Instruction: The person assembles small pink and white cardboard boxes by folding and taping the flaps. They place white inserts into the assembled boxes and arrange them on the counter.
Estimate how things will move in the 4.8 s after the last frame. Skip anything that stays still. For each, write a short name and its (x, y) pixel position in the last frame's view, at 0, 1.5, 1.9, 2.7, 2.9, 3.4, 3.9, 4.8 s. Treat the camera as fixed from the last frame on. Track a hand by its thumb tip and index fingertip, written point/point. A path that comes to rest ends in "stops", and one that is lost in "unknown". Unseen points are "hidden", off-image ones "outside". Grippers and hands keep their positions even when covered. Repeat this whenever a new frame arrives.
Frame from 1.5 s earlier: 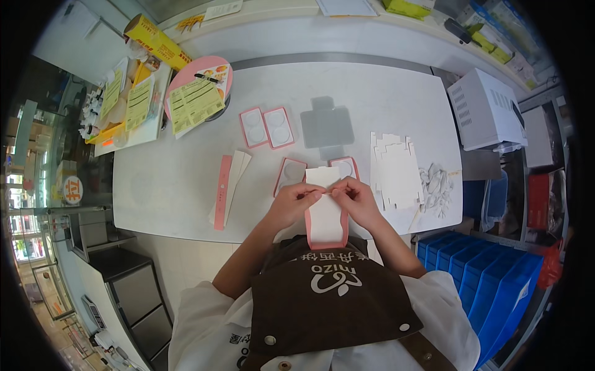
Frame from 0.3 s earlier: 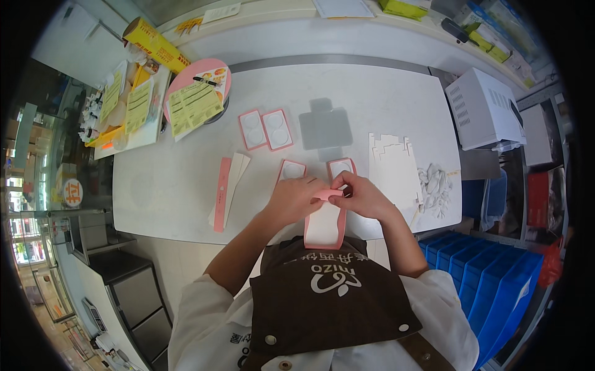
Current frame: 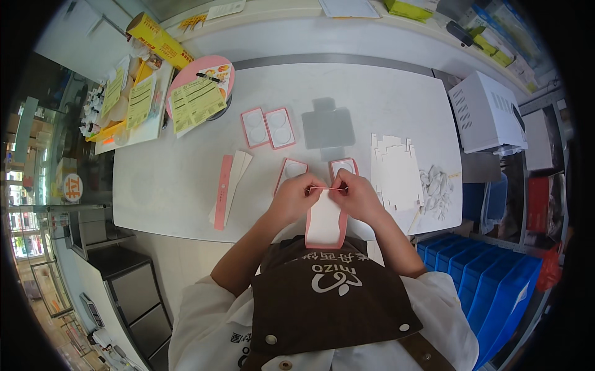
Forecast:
pink and white cardboard box: (325, 221) (313, 215) (319, 215) (312, 203) (315, 205) (265, 181) stops
white plastic insert: hidden hidden hidden hidden hidden (323, 200) (316, 193) (303, 182)
left hand: (319, 192)/(321, 187) (321, 185)/(319, 182) (316, 187)/(314, 184) (295, 180)/(294, 177) (304, 192)/(303, 186) (239, 187)/(244, 182) (247, 206)/(241, 204) (306, 198)/(309, 197)
right hand: (333, 193)/(339, 189) (320, 187)/(329, 183) (317, 189)/(318, 186) (321, 199)/(321, 192) (324, 199)/(322, 186) (331, 186)/(333, 169) (318, 213)/(316, 185) (303, 196)/(308, 168)

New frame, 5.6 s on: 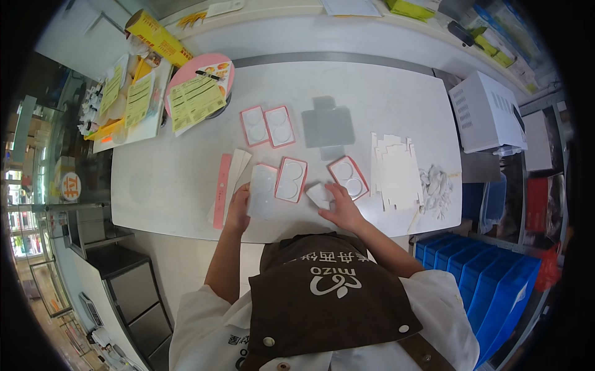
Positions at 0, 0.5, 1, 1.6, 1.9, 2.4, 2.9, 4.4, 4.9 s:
pink and white cardboard box: (266, 173) (262, 179) (267, 174) (318, 162) (329, 185) (328, 185) (326, 183) (328, 170) (311, 187)
white plastic insert: (262, 193) (304, 206) (324, 188) (327, 179) (326, 185) (326, 185) (324, 183) (327, 170) (310, 187)
white plastic insert: (321, 197) (334, 212) stops
left hand: (251, 191)/(259, 188) (272, 201)/(267, 191) (269, 195)/(245, 170) (308, 200)/(293, 163) (315, 208)/(309, 177) (316, 208)/(312, 182) (314, 208)/(314, 186) (309, 186)/(310, 175) (291, 186)/(288, 175)
right hand: (321, 211)/(327, 185) (319, 193)/(317, 183) (346, 182)/(352, 162) (346, 170)/(347, 154) (341, 171)/(345, 150) (357, 161)/(346, 155) (353, 161)/(354, 162) (346, 166)/(344, 157) (329, 179)/(327, 187)

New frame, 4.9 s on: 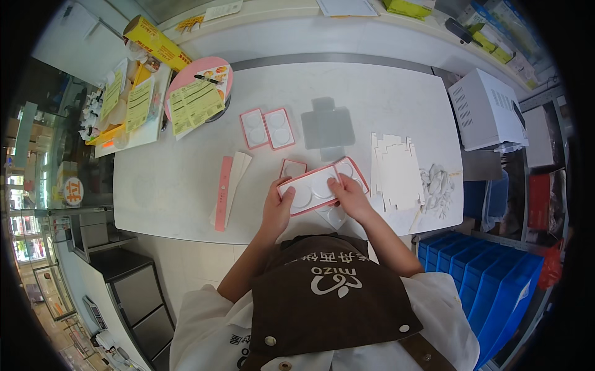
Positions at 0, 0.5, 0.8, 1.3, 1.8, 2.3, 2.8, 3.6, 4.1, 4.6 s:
pink and white cardboard box: (310, 189) (254, 194) (262, 191) stops
white plastic insert: (310, 189) (254, 194) (262, 191) stops
white plastic insert: (333, 215) (333, 215) (324, 204) (321, 192) stops
flat white cardboard box blank: (400, 174) (400, 174) (400, 174) (400, 174) (400, 174) (401, 172) (414, 155) (420, 120) stops
pink and white foldable box blank: (376, 162) (376, 162) (376, 162) (376, 162) (376, 162) (376, 162) (376, 162) (385, 163) (401, 165) (395, 173)
left hand: (290, 188)/(287, 177) (247, 204)/(246, 206) (256, 205)/(244, 194) (284, 204)/(278, 183) (308, 208)/(307, 198) (379, 206)/(372, 183) (378, 207)/(369, 181) (376, 197)/(367, 181) (380, 167)/(386, 167) (375, 177)/(377, 181)
right hand: (328, 180)/(327, 189) (348, 193)/(349, 186) (335, 227)/(333, 218) (333, 193)/(330, 186) (413, 177)/(422, 170) (410, 168)/(408, 163) (416, 155)/(411, 155) (401, 166)/(397, 169) (419, 160)/(410, 159) (411, 176)/(402, 169)

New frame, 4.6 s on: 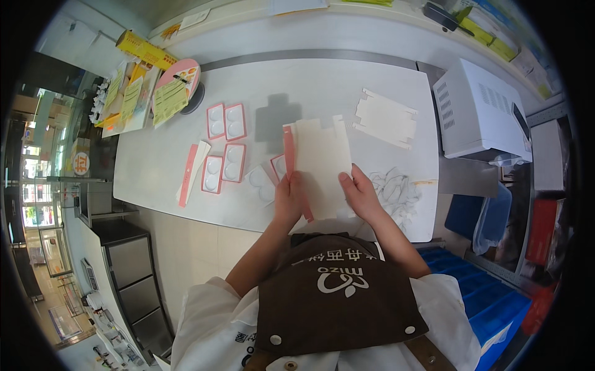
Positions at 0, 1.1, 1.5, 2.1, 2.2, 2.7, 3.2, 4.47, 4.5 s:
pink and white foldable box blank: (321, 170) (235, 223) (233, 225) (238, 164) (250, 166) (239, 169) (237, 168) (240, 222) (240, 221)
left hand: (296, 172)/(304, 177) (228, 226)/(227, 227) (226, 231)/(214, 232) (237, 189)/(237, 180) (215, 172)/(210, 157) (209, 167)/(227, 155) (222, 168)/(225, 156) (238, 222)/(235, 223) (238, 222)/(235, 223)
right hand: (340, 175)/(336, 167) (242, 225)/(248, 228) (244, 225)/(252, 224) (259, 167)/(259, 160) (266, 162)/(265, 154) (254, 166)/(258, 151) (243, 161)/(250, 150) (242, 219)/(250, 219) (241, 220)/(251, 221)

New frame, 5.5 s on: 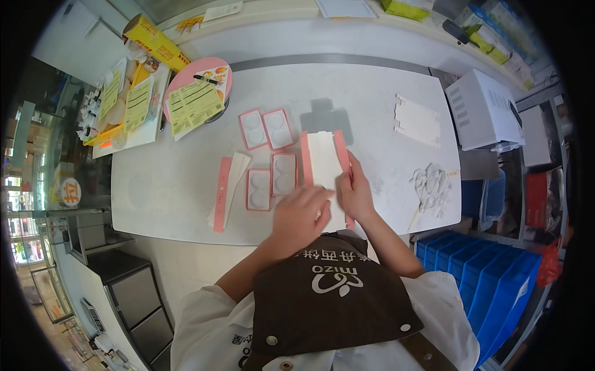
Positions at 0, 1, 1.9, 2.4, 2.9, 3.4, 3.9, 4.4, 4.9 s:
pink and white foldable box blank: (326, 178) (315, 194) (325, 202) (327, 203) (329, 206) (321, 210) (327, 202) (331, 195) (329, 193)
left hand: (326, 203)/(326, 189) (297, 175)/(300, 158) (317, 181)/(321, 176) (320, 181)/(324, 175) (322, 176)/(322, 166) (313, 186)/(321, 175) (313, 176)/(324, 162) (319, 180)/(324, 164) (333, 182)/(329, 174)
right hand: (344, 175)/(345, 151) (331, 184)/(322, 159) (332, 173)/(327, 169) (335, 174)/(332, 173) (337, 169)/(337, 164) (335, 187)/(336, 178) (333, 172)/(341, 168) (324, 169)/(327, 164) (326, 175)/(325, 177)

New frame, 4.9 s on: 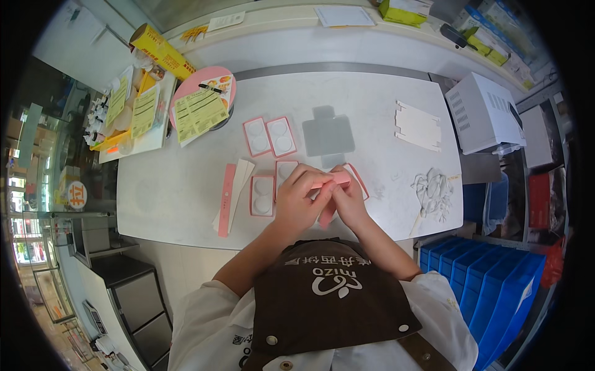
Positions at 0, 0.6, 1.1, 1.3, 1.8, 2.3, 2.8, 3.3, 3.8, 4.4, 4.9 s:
pink and white foldable box blank: (329, 197) (301, 171) (322, 156) (317, 152) (340, 177) (320, 214) (320, 217) (323, 220) (323, 219) (326, 224) (323, 226)
left hand: (333, 186)/(329, 178) (303, 174)/(295, 165) (310, 182)/(303, 171) (290, 175)/(287, 170) (329, 220)/(327, 203) (303, 198)/(305, 182) (305, 196)/(309, 183) (314, 201)/(317, 197) (314, 192)/(316, 181) (317, 201)/(320, 196) (324, 198)/(326, 194)
right hand: (327, 180)/(326, 181) (324, 177)/(319, 170) (320, 179)/(311, 176) (332, 176)/(321, 176) (354, 169)/(359, 145) (326, 195)/(318, 179) (326, 199)/(319, 185) (329, 198)/(328, 194) (330, 189)/(330, 188) (329, 201)/(335, 197) (327, 196)/(336, 194)

